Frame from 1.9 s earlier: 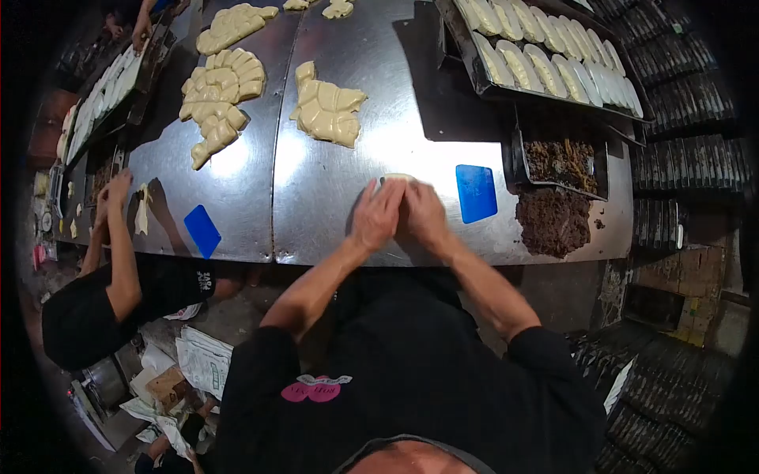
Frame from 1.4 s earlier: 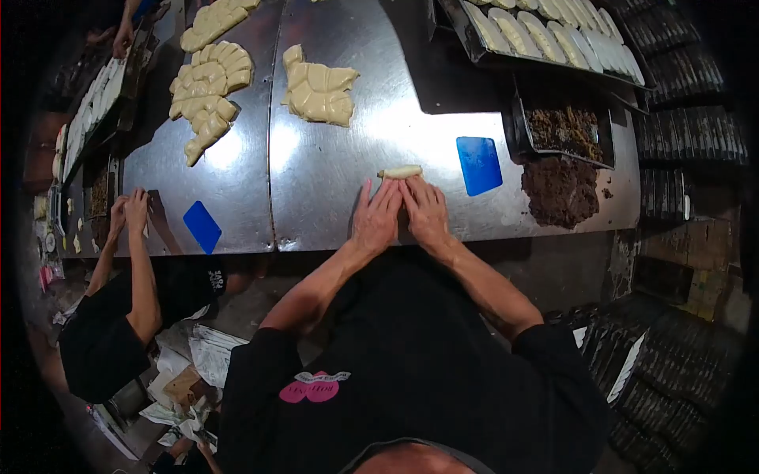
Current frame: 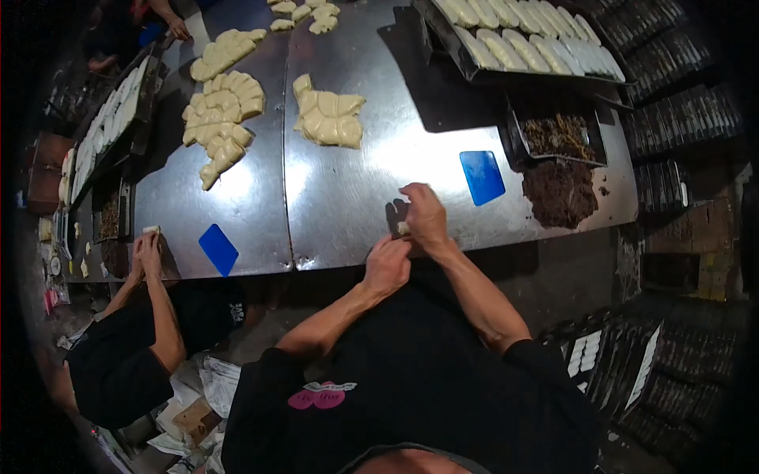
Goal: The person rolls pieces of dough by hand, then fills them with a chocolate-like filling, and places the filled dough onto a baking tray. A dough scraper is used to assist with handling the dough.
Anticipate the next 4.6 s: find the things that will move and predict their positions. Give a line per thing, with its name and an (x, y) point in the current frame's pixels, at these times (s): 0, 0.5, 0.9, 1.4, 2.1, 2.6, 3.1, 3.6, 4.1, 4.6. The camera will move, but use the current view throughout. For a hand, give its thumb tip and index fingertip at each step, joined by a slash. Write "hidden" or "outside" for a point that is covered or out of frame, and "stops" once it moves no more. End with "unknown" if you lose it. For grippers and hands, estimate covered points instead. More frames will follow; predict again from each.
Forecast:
blue plastic dough scraper: (482, 177) (482, 177) (482, 177) (480, 177) (401, 209) (420, 201) (435, 197) (468, 178) stops
piece of pale dough: (404, 226) (420, 216) (425, 218) (412, 221) (421, 221) (409, 225) (415, 225) (413, 223) (483, 170) (561, 43)
left hand: (403, 257)/(408, 240) (381, 234)/(381, 223) (384, 232)/(383, 222) (461, 177)/(457, 172) (396, 234)/(397, 225) (393, 232)/(393, 221) (392, 232)/(392, 222) (387, 228)/(387, 219) (409, 170)/(408, 159) (444, 184)/(441, 179)
right hand: (411, 209)/(408, 198) (397, 214)/(392, 195) (391, 204)/(387, 181) (498, 174)/(509, 161) (416, 226)/(425, 190) (426, 218)/(432, 186) (449, 205)/(458, 175) (433, 223)/(428, 194) (494, 155)/(481, 159) (565, 48)/(568, 53)

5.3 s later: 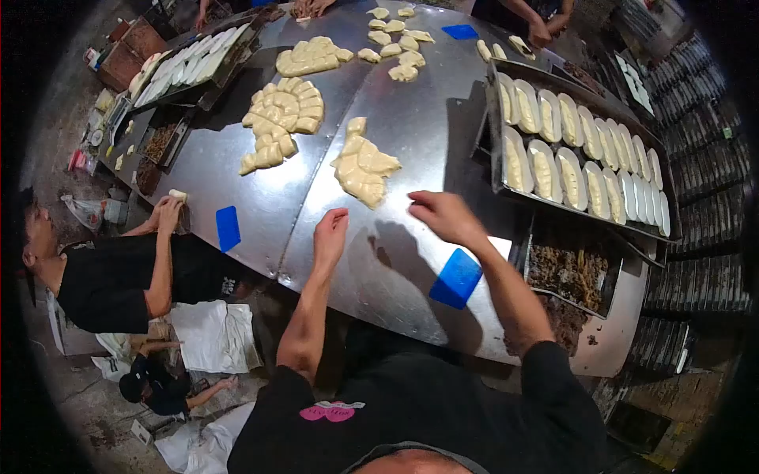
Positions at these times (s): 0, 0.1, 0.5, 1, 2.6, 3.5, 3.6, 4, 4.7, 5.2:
piece of pale dough: (372, 196) (372, 196) (351, 185) (423, 245) (473, 266) (391, 263) (392, 261) (386, 270) (396, 268) (401, 263)
lump of chocolate filling: hidden hidden hidden hidden hidden (491, 313) (473, 285) (394, 243) stops
left hand: (346, 220)/(349, 215) (341, 213)/(345, 208) (316, 222)/(320, 216) (347, 208)/(355, 184) (356, 259)/(361, 250) (393, 319)/(401, 286) (390, 325)/(400, 293) (376, 260)/(377, 235) (401, 276)/(404, 242) (393, 291)/(397, 261)
right hand: (418, 203)/(419, 193) (381, 188)/(387, 188) (349, 184)/(365, 187) (423, 242)/(421, 232) (425, 295)/(438, 288) (495, 313)/(496, 308) (471, 289)/(473, 283) (398, 253)/(398, 241) (546, 302)/(550, 300) (550, 256)/(551, 254)

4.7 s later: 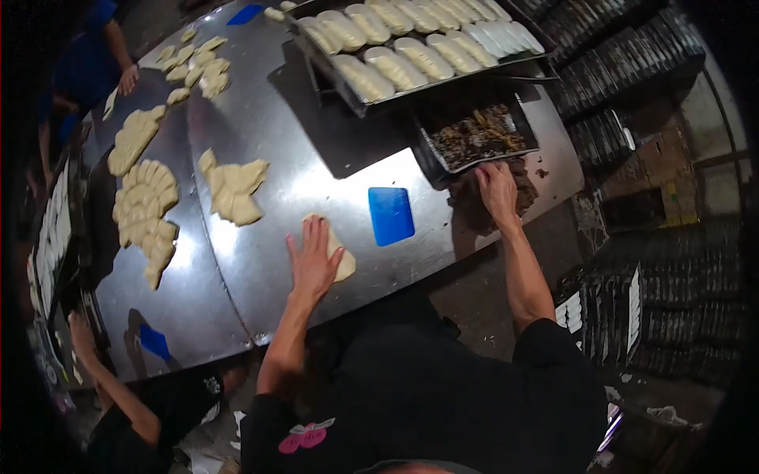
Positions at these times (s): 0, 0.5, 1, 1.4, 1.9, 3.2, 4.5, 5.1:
piece of pale dough: (332, 249) (333, 240) (327, 250) (325, 252) (318, 243) (333, 275) (325, 287) (346, 273)
left hand: (342, 251)/(320, 222) (347, 269)/(328, 242) (340, 287)/(328, 268) (302, 231)/(301, 220) (316, 273)/(315, 251) (333, 306)/(335, 291) (311, 298)/(314, 282) (329, 259)/(316, 244)
right hand: (479, 172)/(481, 167) (451, 135)/(451, 132) (356, 189)/(350, 182) (329, 236)/(312, 226) (335, 258)/(324, 249) (354, 297)/(342, 281) (326, 273)/(317, 256) (371, 223)/(373, 202)

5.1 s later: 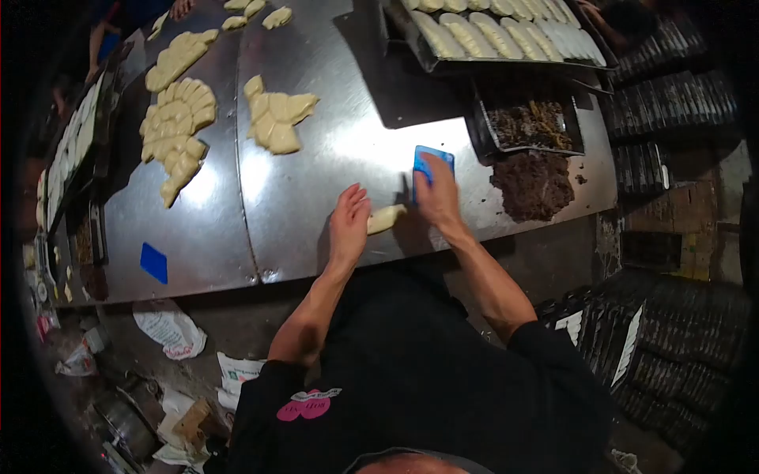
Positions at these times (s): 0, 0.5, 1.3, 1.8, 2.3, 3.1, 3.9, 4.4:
blue plastic dough scraper: (432, 169) (411, 173) (368, 200) (391, 180) (425, 162) (430, 178) (426, 173) (426, 173)
piece of pale dough: (384, 218) (384, 218) (369, 227) (379, 222) (379, 222) (379, 222) (452, 172) (569, 34)
left hand: (365, 203)/(353, 187) (376, 185)/(374, 176) (351, 238)/(353, 228) (347, 236)/(349, 227) (337, 242)/(339, 232) (349, 245)/(344, 228) (369, 203)/(362, 176) (478, 183)/(469, 170)
right hand: (415, 177)/(422, 157) (415, 179)/(425, 149) (383, 216)/(374, 187) (407, 186)/(407, 154) (433, 172)/(456, 142) (428, 186)/(437, 184) (459, 162)/(453, 163) (569, 27)/(567, 33)

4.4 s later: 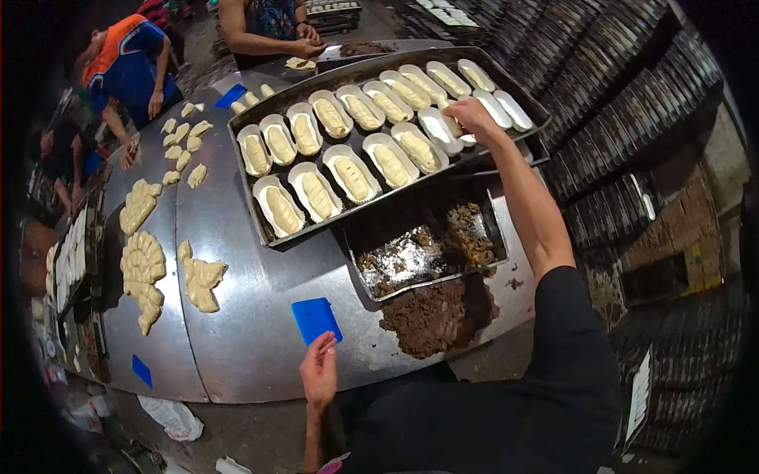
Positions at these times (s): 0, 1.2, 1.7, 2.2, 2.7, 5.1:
blue plastic dough scraper: (317, 321) (317, 321) (317, 321) (315, 320) (251, 305) (300, 294)
piece of pale dough: (215, 270) (203, 279) (213, 296) (231, 351) (206, 334) (236, 368)
left hand: (327, 350)/(324, 336) (206, 345)/(201, 337) (226, 376)/(233, 369) (241, 354)/(237, 349) (210, 337)/(204, 329) (239, 347)/(237, 336)
right hand: (444, 113)/(448, 121) (212, 290)/(209, 265) (215, 300)/(221, 290) (305, 339)/(320, 303) (249, 314)/(256, 306) (239, 393)/(244, 374)

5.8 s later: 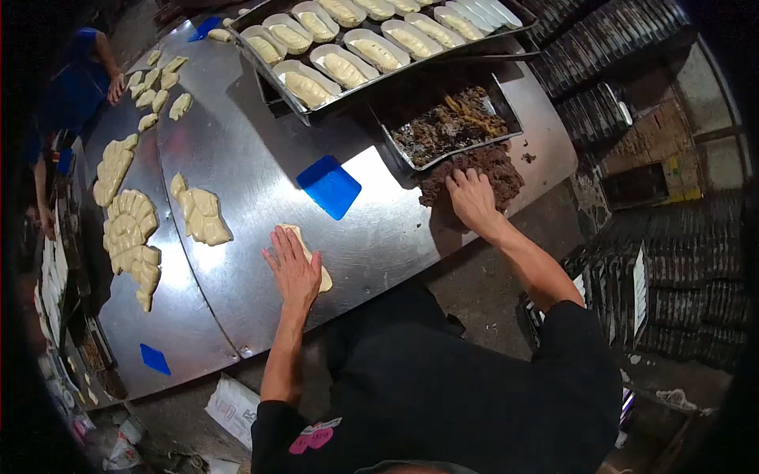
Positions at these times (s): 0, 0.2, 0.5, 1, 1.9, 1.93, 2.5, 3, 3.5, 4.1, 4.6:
lump of chocolate filling: hidden (459, 190) (343, 210) (321, 223) (290, 243) stops
brownish banana strip: hidden hidden hidden hidden (454, 94) (454, 92) (340, 176) (299, 222) (361, 192) (441, 164) (469, 108)
left hand: (317, 252)/(287, 231) (314, 261)/(281, 241) (341, 317)/(335, 286) (291, 273)/(276, 251) unknown
right hand: (457, 193)/(456, 186) (457, 198)/(456, 193) (346, 217)/(340, 210) (301, 254)/(287, 240) (456, 101)/(457, 102) (457, 100)/(455, 104) (350, 188)/(340, 180) (319, 221)/(308, 201) (367, 191)/(361, 190) (449, 160)/(447, 153) (473, 110)/(473, 112)

